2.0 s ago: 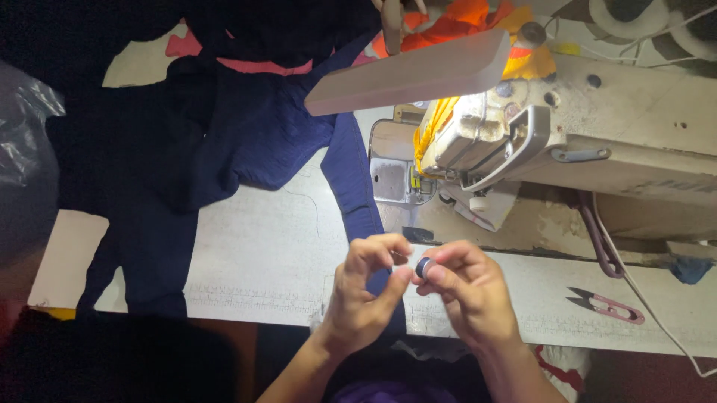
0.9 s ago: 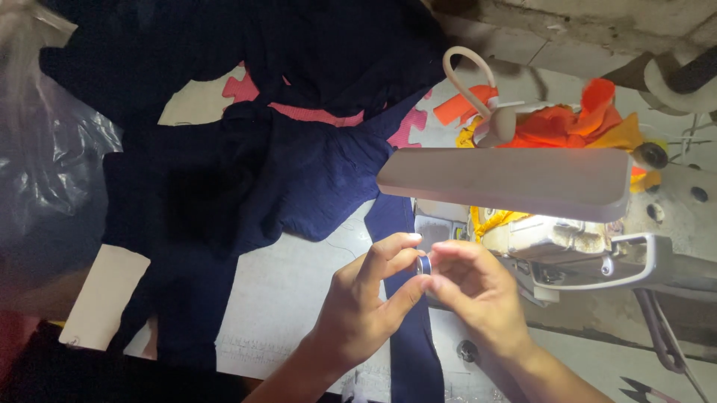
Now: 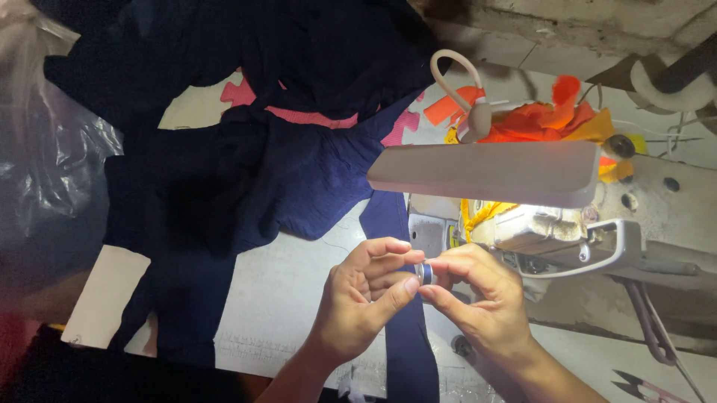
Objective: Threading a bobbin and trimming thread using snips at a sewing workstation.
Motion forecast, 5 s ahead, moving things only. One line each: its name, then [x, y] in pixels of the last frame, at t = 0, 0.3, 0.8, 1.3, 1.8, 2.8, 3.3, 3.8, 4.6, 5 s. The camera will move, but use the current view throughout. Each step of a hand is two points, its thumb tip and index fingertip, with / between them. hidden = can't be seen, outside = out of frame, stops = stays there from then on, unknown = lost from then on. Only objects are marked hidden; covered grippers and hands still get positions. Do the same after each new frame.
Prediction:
metal bobbin with navy thread: [425, 273] [428, 281] [435, 301] [466, 333] [456, 336] [444, 324] [452, 326] [454, 327] [458, 337] [460, 339]
pink thread snips: [650, 391] [650, 391] [650, 391] [642, 378] [608, 316] [531, 336] [538, 337] [537, 337] [547, 342] [557, 381]
left hand: [416, 286]/[409, 251] [429, 307]/[419, 266] [436, 321]/[432, 304] [472, 346]/[466, 303] [462, 350]/[449, 305] [439, 328]/[427, 304] [447, 332]/[426, 324] [450, 335]/[427, 333] [458, 347]/[430, 333] [461, 350]/[435, 334]
right hand: [423, 290]/[430, 268] [429, 294]/[430, 275] [508, 346]/[506, 326] outside/[642, 374] [579, 321]/[591, 290] [481, 339]/[493, 324] [491, 336]/[502, 325] [491, 336]/[498, 324] [498, 344]/[508, 333] [504, 367]/[516, 359]

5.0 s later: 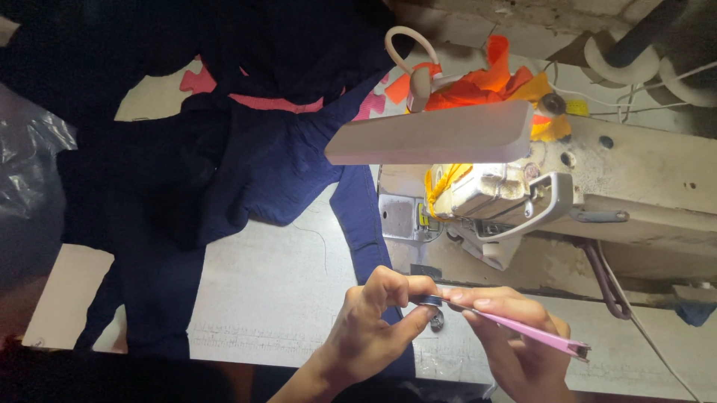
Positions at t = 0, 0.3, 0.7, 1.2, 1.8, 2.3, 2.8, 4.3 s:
metal bobbin with navy thread: [429, 300] [430, 303] [430, 303] [429, 310] [427, 308] [426, 308] [432, 306] [438, 316]
pink thread snips: [516, 327] [519, 328] [514, 334] [504, 352] [507, 353] [500, 361] [509, 353] [521, 365]
left hand: [431, 310]/[405, 296] [431, 313]/[408, 296] [429, 310]/[400, 300] [426, 323]/[399, 301] [429, 318]/[392, 300] [426, 318]/[403, 303] [433, 318]/[407, 301] [443, 326]/[407, 303]
right hand: [470, 321]/[479, 310] [470, 323]/[480, 313] [469, 325]/[476, 315] [463, 336]/[467, 326] [466, 341]/[470, 331] [460, 343]/[466, 333] [467, 338]/[477, 327] [477, 347]/[486, 341]

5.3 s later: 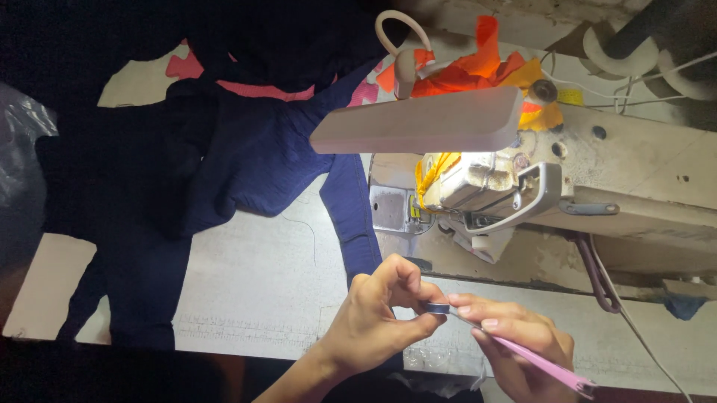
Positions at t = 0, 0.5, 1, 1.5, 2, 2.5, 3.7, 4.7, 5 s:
metal bobbin with navy thread: [437, 309] [445, 307] [445, 307] [447, 310] [441, 300] [448, 294] [418, 287] [429, 298] [428, 297]
pink thread snips: [522, 353] [532, 325] [523, 319] [525, 326] [546, 331] [502, 315] [526, 339] [512, 334] [508, 331]
left hand: [439, 318]/[413, 292] [447, 319]/[422, 290] [445, 321]/[425, 289] [441, 322]/[428, 290] [445, 311]/[422, 288] [448, 310]/[419, 279] [413, 288]/[383, 281] [423, 298]/[396, 295] [423, 297]/[395, 296]
right hand: [478, 337]/[485, 329] [488, 327]/[493, 316] [476, 320]/[481, 309] [478, 326]/[481, 316] [515, 317]/[506, 310] [454, 301]/[452, 291] [485, 300]/[462, 284] [462, 325]/[468, 313] [457, 321]/[465, 309]

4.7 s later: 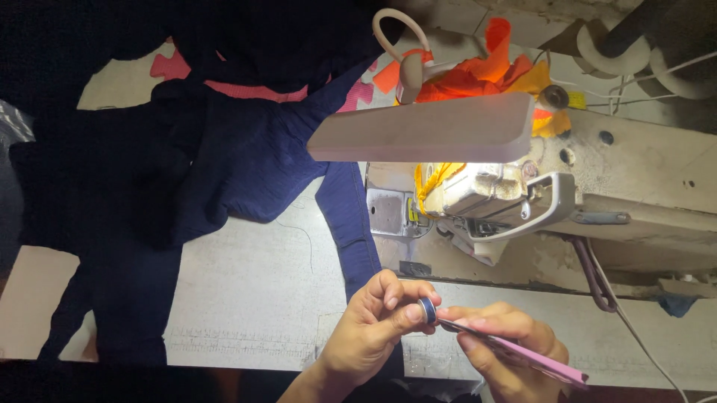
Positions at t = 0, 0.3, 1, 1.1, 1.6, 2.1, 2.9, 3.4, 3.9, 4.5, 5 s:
pink thread snips: [513, 349] [509, 346] [504, 334] [504, 334] [503, 333] [499, 339] [501, 342] [501, 349] [503, 351] [502, 346] [515, 351]
left hand: [420, 311]/[393, 308] [420, 309]/[391, 308] [420, 305]/[390, 306] [420, 304]/[390, 306] [419, 303]/[389, 306] [420, 304]/[387, 308] [420, 306]/[385, 314] [421, 309]/[386, 323] [422, 313]/[391, 332] [425, 316]/[393, 317] [433, 321]/[396, 313]
right hand: [461, 339]/[467, 327] [456, 335]/[464, 323] [455, 329]/[466, 317] [457, 328]/[468, 316] [454, 322]/[466, 313] [455, 321]/[469, 311] [452, 321]/[461, 315] [450, 325]/[462, 319] [455, 328]/[466, 323] [451, 326]/[461, 321] [462, 332]/[470, 323]

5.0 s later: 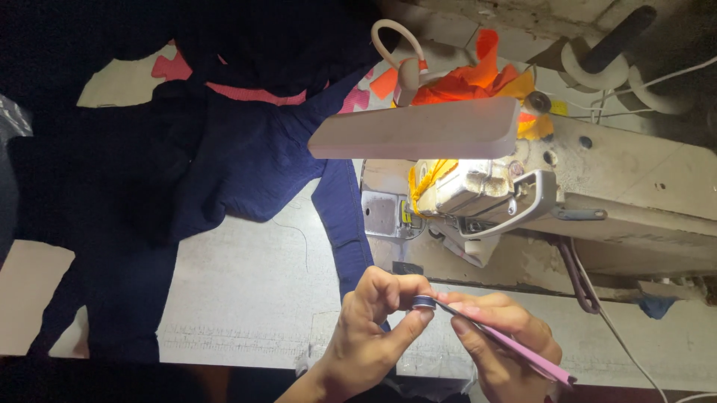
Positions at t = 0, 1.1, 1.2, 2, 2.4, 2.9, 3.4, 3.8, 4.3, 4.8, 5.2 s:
pink thread snips: [504, 340] [511, 343] [511, 343] [523, 335] [539, 325] [510, 310] [503, 309] [503, 311] [503, 312] [503, 313] [494, 307]
left hand: [427, 313]/[392, 305] [430, 311]/[400, 304] [428, 312]/[402, 304] [424, 306]/[393, 290] [418, 306]/[388, 290] [415, 299]/[390, 286] [419, 304]/[391, 292] stops
right hand: [454, 324]/[462, 315] [458, 327]/[465, 318] [456, 326]/[463, 317] [474, 322]/[487, 312] [488, 310]/[490, 294] [490, 297]/[478, 293] [482, 296]/[473, 291] [482, 298]/[477, 293] [484, 300]/[476, 294] [482, 302]/[476, 295] [477, 295]/[469, 290]

